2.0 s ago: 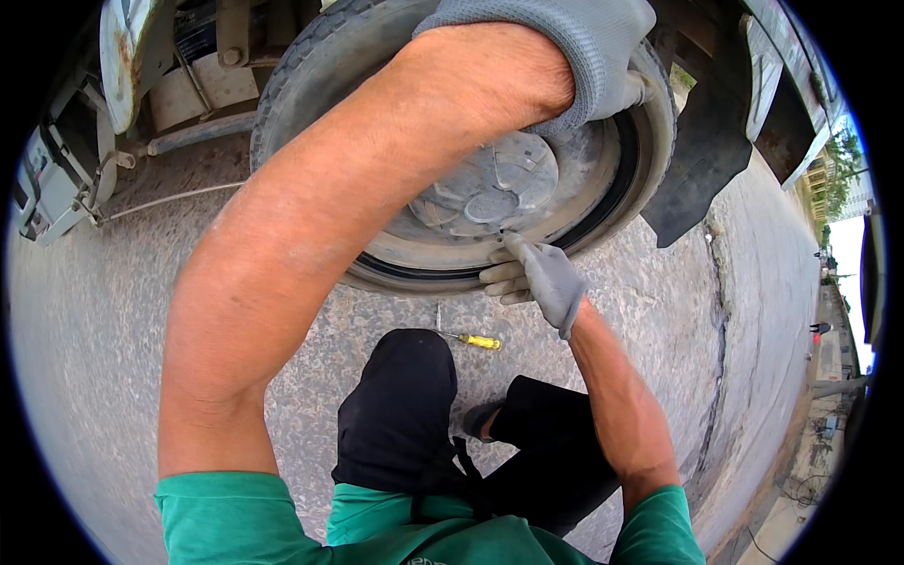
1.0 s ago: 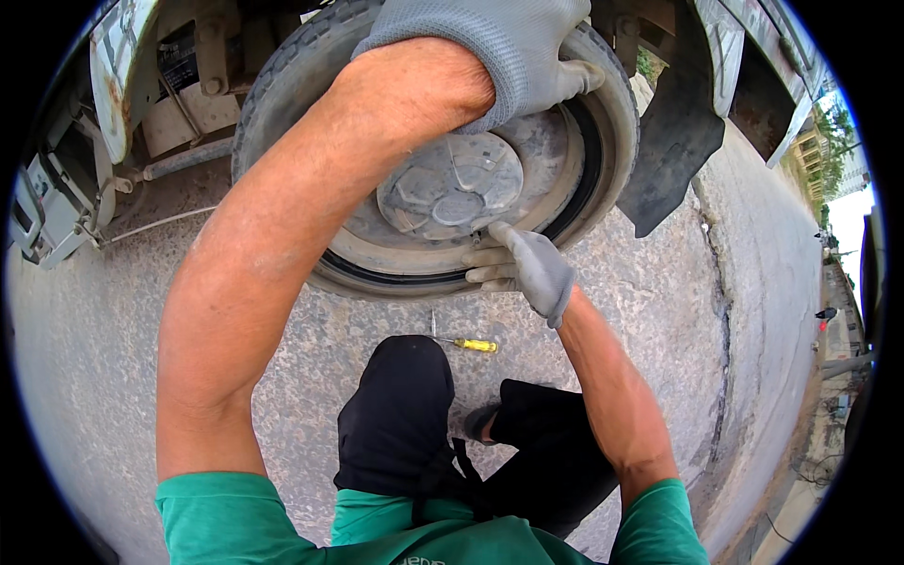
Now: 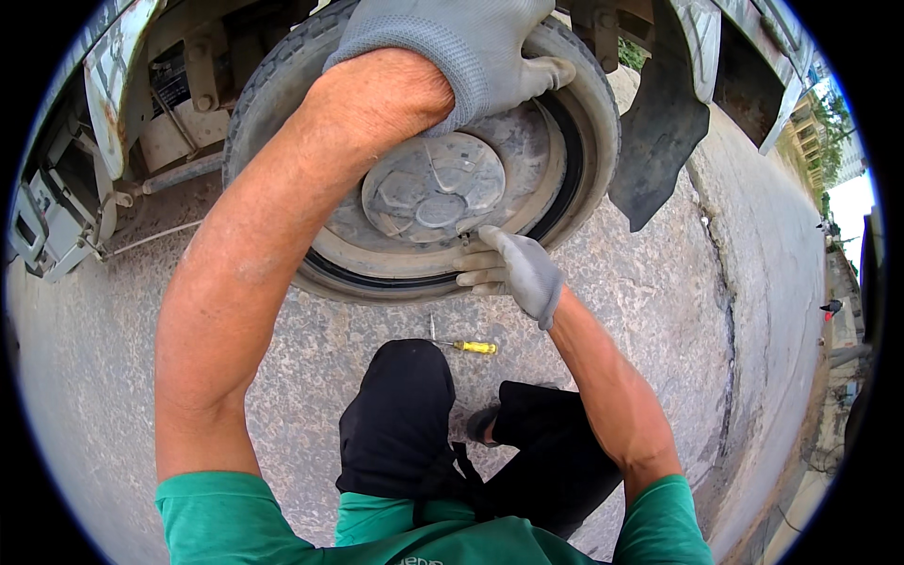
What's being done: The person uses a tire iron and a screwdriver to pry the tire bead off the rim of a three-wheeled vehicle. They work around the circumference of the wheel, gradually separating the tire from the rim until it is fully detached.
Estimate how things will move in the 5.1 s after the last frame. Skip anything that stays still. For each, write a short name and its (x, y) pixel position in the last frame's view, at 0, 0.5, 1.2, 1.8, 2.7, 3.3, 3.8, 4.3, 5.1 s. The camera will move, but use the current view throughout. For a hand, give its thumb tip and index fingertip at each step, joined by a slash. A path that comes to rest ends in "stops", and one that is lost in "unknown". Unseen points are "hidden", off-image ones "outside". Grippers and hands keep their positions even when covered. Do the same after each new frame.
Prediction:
wheel with black tire and gray steel rim: (422, 153) (423, 152) (418, 157) (411, 165) (455, 173) (404, 161) (384, 165) (407, 167) (403, 167)
left hand: (541, 92)/(518, 44) (538, 94)/(519, 43) (537, 86)/(507, 49) (534, 86)/(504, 52) (498, 13)/outside outside outside outside outside
right hand: (489, 225)/(466, 245) (498, 221)/(469, 244) (487, 252)/(483, 263) (560, 239)/(546, 259) (539, 281)/(512, 288) (523, 221)/(492, 225) (511, 224)/(481, 233) (526, 265)/(493, 269) (491, 266)/(471, 272)

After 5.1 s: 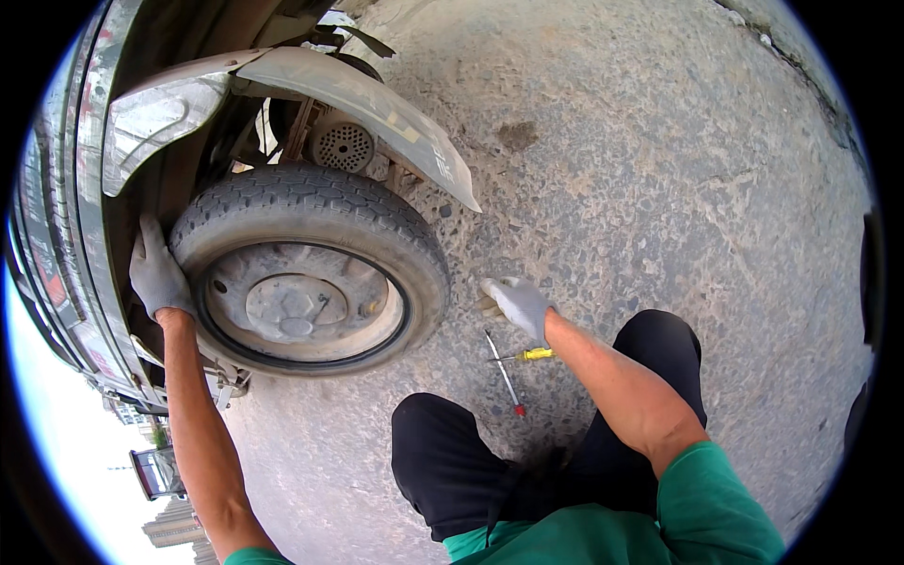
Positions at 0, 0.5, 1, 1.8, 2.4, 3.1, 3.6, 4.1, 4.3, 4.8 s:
left hand: (147, 214)/(152, 216) (145, 217)/(150, 218) (150, 207)/(156, 210) (144, 218)/(153, 221) (144, 224)/(155, 229) (141, 244)/(157, 248) (141, 261)/(162, 259) (144, 272)/(163, 263) stops
right hand: (483, 281)/(481, 290) (487, 276)/(484, 285) (485, 277)/(484, 286) (486, 288)/(487, 293) (473, 262)/(463, 278) (454, 245)/(414, 252) (454, 237)/(419, 245) (467, 221)/(423, 247) (468, 220)/(424, 245) (473, 217)/(430, 240)

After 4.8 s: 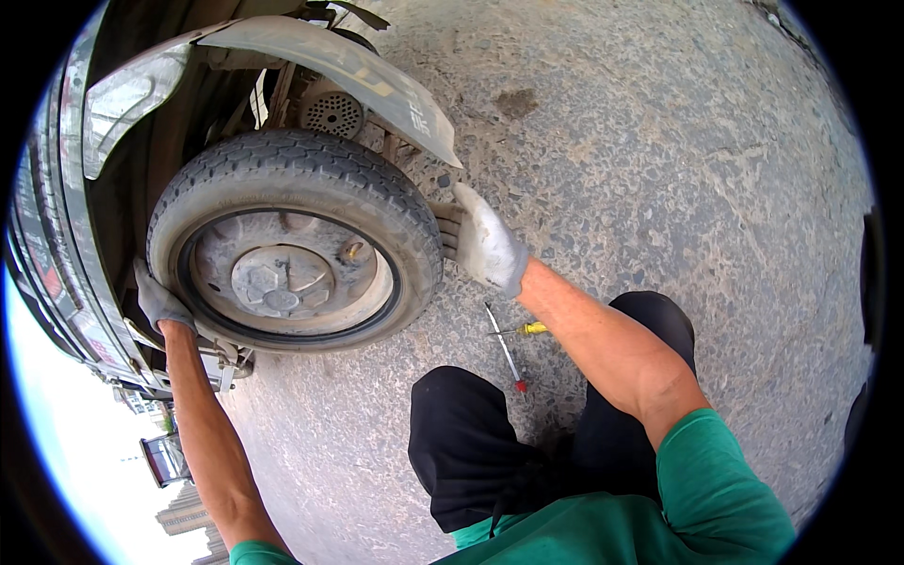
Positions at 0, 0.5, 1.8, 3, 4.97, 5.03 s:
left hand: (135, 259)/(155, 249) (136, 260)/(155, 249) (206, 309)/(212, 293) (144, 250)/(131, 241) (246, 355)/(230, 352) (255, 351)/(239, 347)
right hand: (461, 182)/(418, 209) (448, 204)/(419, 229) (456, 200)/(426, 228) (463, 193)/(431, 221) (445, 197)/(417, 228) (448, 195)/(419, 226)

